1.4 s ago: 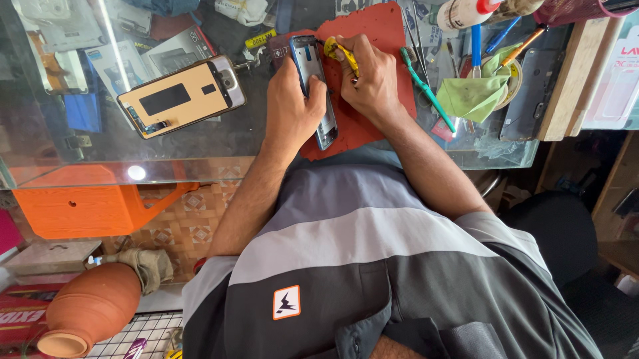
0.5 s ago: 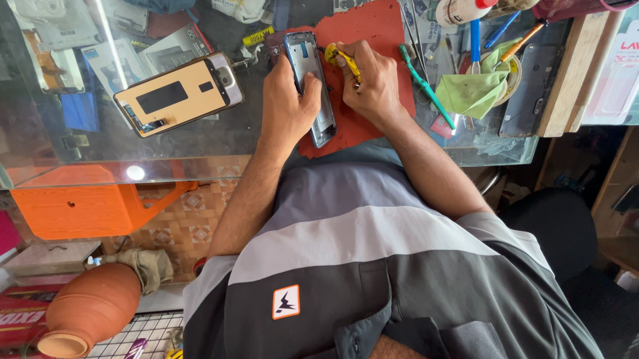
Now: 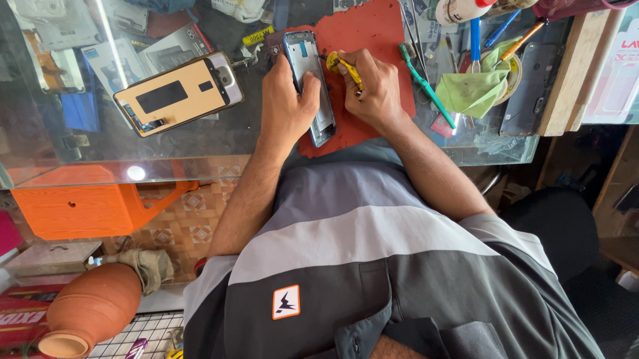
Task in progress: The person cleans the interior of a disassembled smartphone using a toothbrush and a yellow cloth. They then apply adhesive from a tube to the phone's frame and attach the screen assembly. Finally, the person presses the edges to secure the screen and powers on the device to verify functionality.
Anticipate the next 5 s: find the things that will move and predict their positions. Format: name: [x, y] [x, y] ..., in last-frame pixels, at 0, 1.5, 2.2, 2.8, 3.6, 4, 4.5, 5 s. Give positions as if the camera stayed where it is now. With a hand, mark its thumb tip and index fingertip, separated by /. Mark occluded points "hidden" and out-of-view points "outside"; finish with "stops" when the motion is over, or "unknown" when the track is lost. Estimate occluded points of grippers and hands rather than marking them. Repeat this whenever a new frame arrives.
smartphone frame without screen: [310, 87] [310, 86] [311, 86] [311, 84] [298, 74] [306, 74] [297, 68] [287, 61]
yellow adhesive tube: [347, 69] [356, 102] [360, 118] [363, 132] [374, 136] [363, 139] [362, 139] [366, 135]
left hand: [310, 73]/[306, 62] [310, 72]/[307, 60] [310, 71]/[307, 60] [309, 70]/[307, 58] [283, 54]/[289, 43] [291, 50]/[297, 41] [279, 43]/[288, 39] [267, 39]/[274, 32]
right hand: [344, 67]/[346, 59] [355, 100]/[352, 90] [359, 116]/[356, 107] [370, 134]/[361, 124] [373, 140]/[367, 129] [361, 142]/[360, 135] [370, 142]/[359, 134] [367, 129]/[372, 128]

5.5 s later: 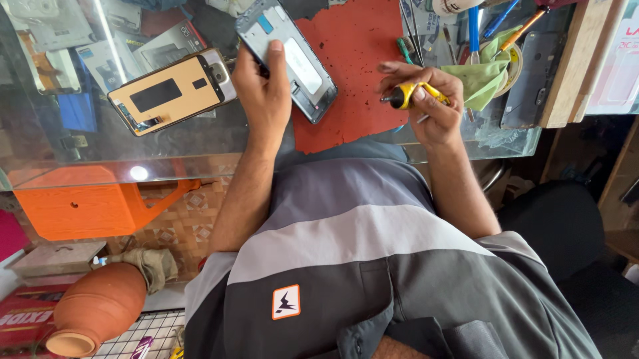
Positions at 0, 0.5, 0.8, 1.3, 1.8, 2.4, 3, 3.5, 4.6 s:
smartphone frame without screen: [290, 60] [299, 65] [300, 65] stops
yellow adhesive tube: [419, 94] [371, 94] [366, 95] [363, 94] [367, 102] [385, 100] [375, 60] [369, 55] [370, 79]
left hand: [275, 45]/[276, 38] [293, 46]/[289, 50] [295, 45]/[291, 52] [296, 46]/[292, 50] [297, 46]/[293, 50] [298, 63]/[293, 56] [302, 80]/[296, 70] [303, 80]/[298, 73] [306, 78]/[301, 73]
right hand: [417, 91]/[406, 90] [371, 92]/[363, 79] [369, 93]/[358, 81] [369, 96]/[357, 81] [371, 102]/[361, 89] [379, 96]/[380, 93] [372, 55]/[371, 44] [369, 53]/[365, 40] [368, 74]/[366, 70]

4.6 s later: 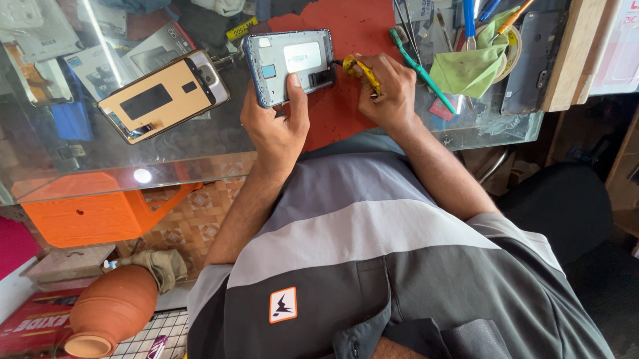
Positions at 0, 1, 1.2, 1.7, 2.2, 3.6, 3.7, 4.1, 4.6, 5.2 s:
smartphone frame without screen: [291, 67] [284, 60] [278, 54] [300, 55] [321, 69] [333, 69] stops
yellow adhesive tube: [363, 72] [385, 92] [351, 119] [381, 76] [391, 52] [376, 48] [376, 49] [376, 58] [374, 70] [372, 84]
left hand: [295, 76]/[290, 70] [260, 85]/[263, 61] [201, 93]/[246, 56] [194, 78]/[255, 51] [296, 77]/[293, 98] [321, 76]/[320, 48] stops
right hand: [361, 67]/[359, 62] [374, 88]/[373, 103] [341, 116]/[334, 127] [382, 67]/[363, 75] [387, 42]/[374, 50] [372, 41]/[375, 37] [372, 42]/[374, 39] [373, 51]/[373, 48] [371, 64]/[370, 58] [369, 79]/[368, 73]

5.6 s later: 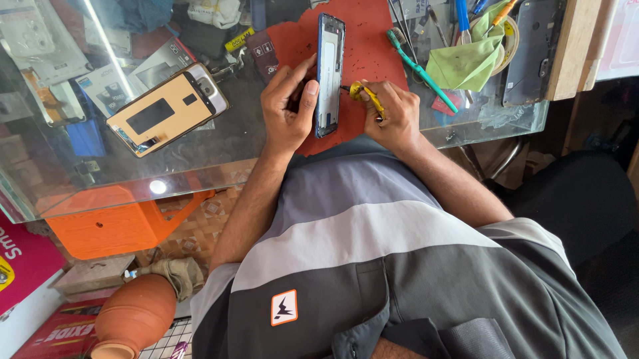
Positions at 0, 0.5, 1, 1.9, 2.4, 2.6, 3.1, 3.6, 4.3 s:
yellow adhesive tube: [368, 97] [368, 108] [366, 119] [370, 135] [339, 110] [339, 108] [367, 96] [371, 50] [350, 45]
left hand: [316, 82]/[313, 56] [316, 82]/[313, 56] [316, 83]/[312, 57] [305, 78]/[307, 57] [283, 67]/[303, 52] stops
right hand: [364, 91]/[364, 89] [368, 106]/[363, 98] [372, 119]/[361, 108] [371, 132]/[358, 124] [346, 112]/[332, 94] [349, 112]/[333, 94] [372, 92]/[361, 81] [372, 48]/[369, 37] [348, 41]/[345, 33]

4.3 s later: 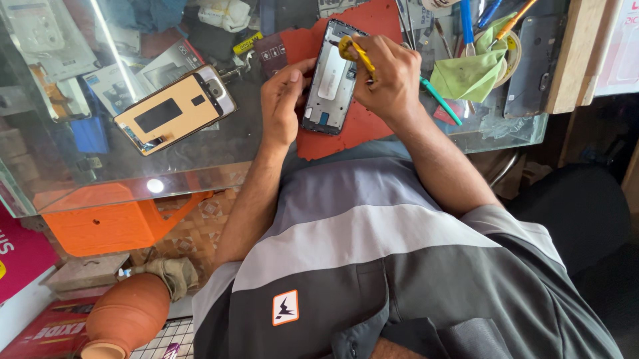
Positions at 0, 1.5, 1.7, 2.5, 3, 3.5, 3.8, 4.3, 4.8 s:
smartphone frame without screen: [334, 77] [331, 77] [331, 80] [330, 81] [330, 81] [330, 81] [332, 81] [313, 83] [303, 82]
yellow adhesive tube: [359, 54] [402, 91] [425, 71] [436, 45] [328, 146] [342, 162] [296, 167] [262, 153] [247, 140]
left hand: [295, 73]/[315, 62] [293, 66]/[310, 59] [300, 55]/[306, 77] [278, 81]/[277, 57] [331, 126]/[356, 102] [346, 148]/[359, 119] [298, 151]/[306, 129] [265, 136]/[279, 120] [253, 122]/[268, 109]
right hand: [358, 50]/[356, 43] [400, 89]/[401, 88] [419, 63]/[417, 66] [428, 48]/[433, 29] [361, 161]/[341, 130] [381, 122]/[370, 104] [375, 88]/[357, 47] [359, 94]/[345, 70] [367, 82]/[357, 52]

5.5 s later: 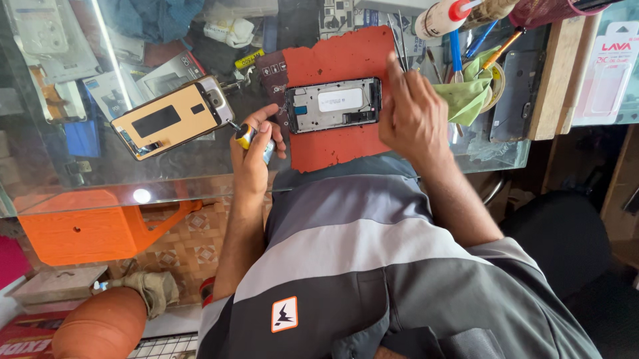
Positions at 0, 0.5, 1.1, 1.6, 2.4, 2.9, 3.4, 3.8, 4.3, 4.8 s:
yellow adhesive tube: [256, 142] [260, 154] [306, 162] [320, 165] [322, 170] [324, 169] [326, 168] [331, 172] [333, 173] [334, 156]
small white tube cap: hidden hidden [325, 133] [368, 162] [366, 170] [366, 171] [365, 170] [378, 174] [376, 174] [355, 154]
left hand: [267, 123]/[275, 108] [259, 142]/[280, 102] [316, 159]/[329, 96] [337, 157]/[315, 159] [341, 152]/[314, 162] [343, 150]/[315, 163] [340, 154]/[318, 161] [359, 150]/[323, 164] [358, 148]/[324, 165] [351, 131]/[324, 147]
right hand: [391, 95]/[389, 50] [375, 68]/[370, 57] [332, 137]/[330, 125] [369, 162]/[365, 156] [366, 170]/[363, 163] [368, 172]/[364, 163] [367, 170]/[367, 162] [377, 172]/[377, 168] [374, 172]/[375, 165] [358, 164]/[368, 155]

